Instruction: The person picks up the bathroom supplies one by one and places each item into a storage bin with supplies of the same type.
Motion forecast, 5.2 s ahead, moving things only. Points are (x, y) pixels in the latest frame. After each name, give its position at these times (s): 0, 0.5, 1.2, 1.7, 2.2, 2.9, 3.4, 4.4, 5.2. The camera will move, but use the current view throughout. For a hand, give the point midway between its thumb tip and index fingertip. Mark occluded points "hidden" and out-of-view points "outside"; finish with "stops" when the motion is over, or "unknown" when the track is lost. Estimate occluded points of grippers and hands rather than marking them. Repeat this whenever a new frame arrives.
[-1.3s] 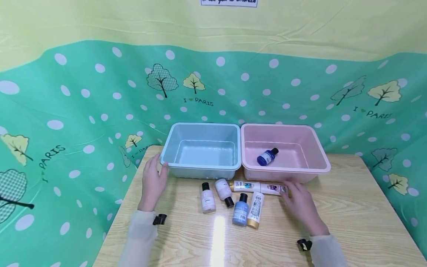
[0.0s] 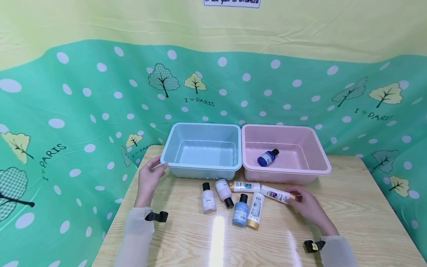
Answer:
white tube with purple label and gold cap: (280, 195) (280, 193) (267, 160) (233, 129) (211, 127) (204, 157) stops
right hand: (285, 197) (291, 192) (280, 158) (244, 125) (218, 120) (219, 121) (238, 132) (263, 191) (255, 196)

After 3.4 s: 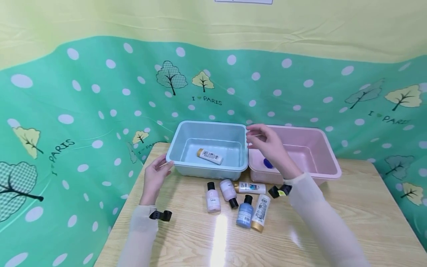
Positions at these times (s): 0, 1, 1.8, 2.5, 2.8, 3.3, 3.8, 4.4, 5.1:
white tube with gold cap: (260, 213) (260, 213) (260, 212) (267, 217) (268, 218) (268, 220) (266, 211) (262, 171) (230, 126)
right hand: (245, 132) (269, 193) (261, 198) (263, 200) (264, 201) (266, 202) (270, 193) (270, 154) (237, 112)

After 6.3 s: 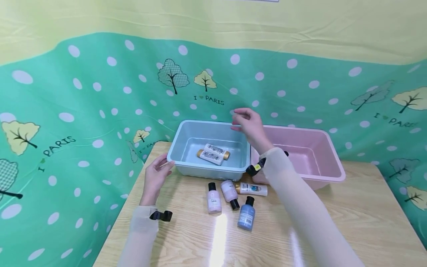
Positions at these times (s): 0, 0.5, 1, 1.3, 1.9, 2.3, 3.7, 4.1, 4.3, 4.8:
white tube with teal label and gold cap: (252, 189) (252, 189) (252, 189) (252, 189) (252, 189) (252, 190) (257, 193) (260, 195) (260, 194) (259, 179)
right hand: (232, 113) (254, 139) (267, 170) (271, 183) (265, 191) (262, 191) (268, 197) (272, 197) (273, 196) (274, 181)

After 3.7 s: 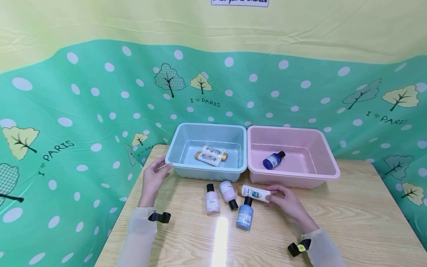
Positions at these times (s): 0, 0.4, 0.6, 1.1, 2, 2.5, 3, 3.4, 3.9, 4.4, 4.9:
white tube with teal label and gold cap: (254, 193) (257, 194) (257, 193) (255, 178) (220, 121) (211, 126) (220, 140) (222, 148) stops
left hand: (165, 160) (165, 160) (165, 160) (165, 160) (165, 160) (165, 160) (165, 160) (165, 160) (165, 160) (164, 162) (181, 180)
right hand: (265, 196) (270, 196) (270, 195) (270, 180) (234, 119) (219, 121) (222, 122) (233, 117) (254, 125) (272, 135) (298, 146)

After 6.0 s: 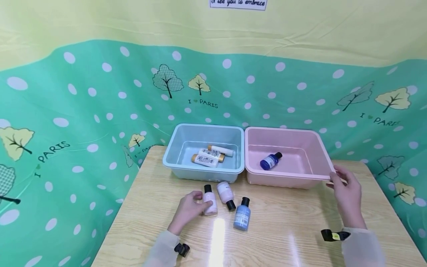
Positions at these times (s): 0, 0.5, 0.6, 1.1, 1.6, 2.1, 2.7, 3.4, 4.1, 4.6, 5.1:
pale pink bottle with black cap: (209, 200) (210, 200) (210, 200) (210, 202) (223, 191) (244, 148) (274, 129) (274, 142) (270, 156) stops
left hand: (204, 199) (206, 200) (205, 200) (206, 201) (218, 190) (240, 146) (272, 127) (272, 136) (255, 133) (228, 165) (217, 185)

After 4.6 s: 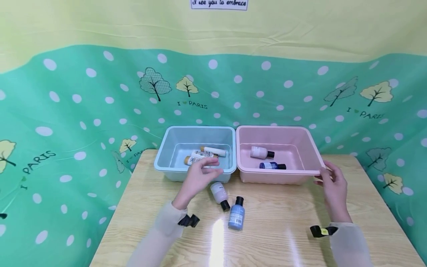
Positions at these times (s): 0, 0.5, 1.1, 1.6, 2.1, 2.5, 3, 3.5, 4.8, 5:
pale lilac bottle with black cap: (220, 195) (220, 195) (220, 195) (220, 195) (219, 196) (216, 197) (221, 197) (228, 176) (266, 130) (264, 133)
left hand: (219, 166) (210, 186) (212, 189) (215, 189) (214, 190) (211, 191) (217, 190) (224, 167) (264, 125) (263, 129)

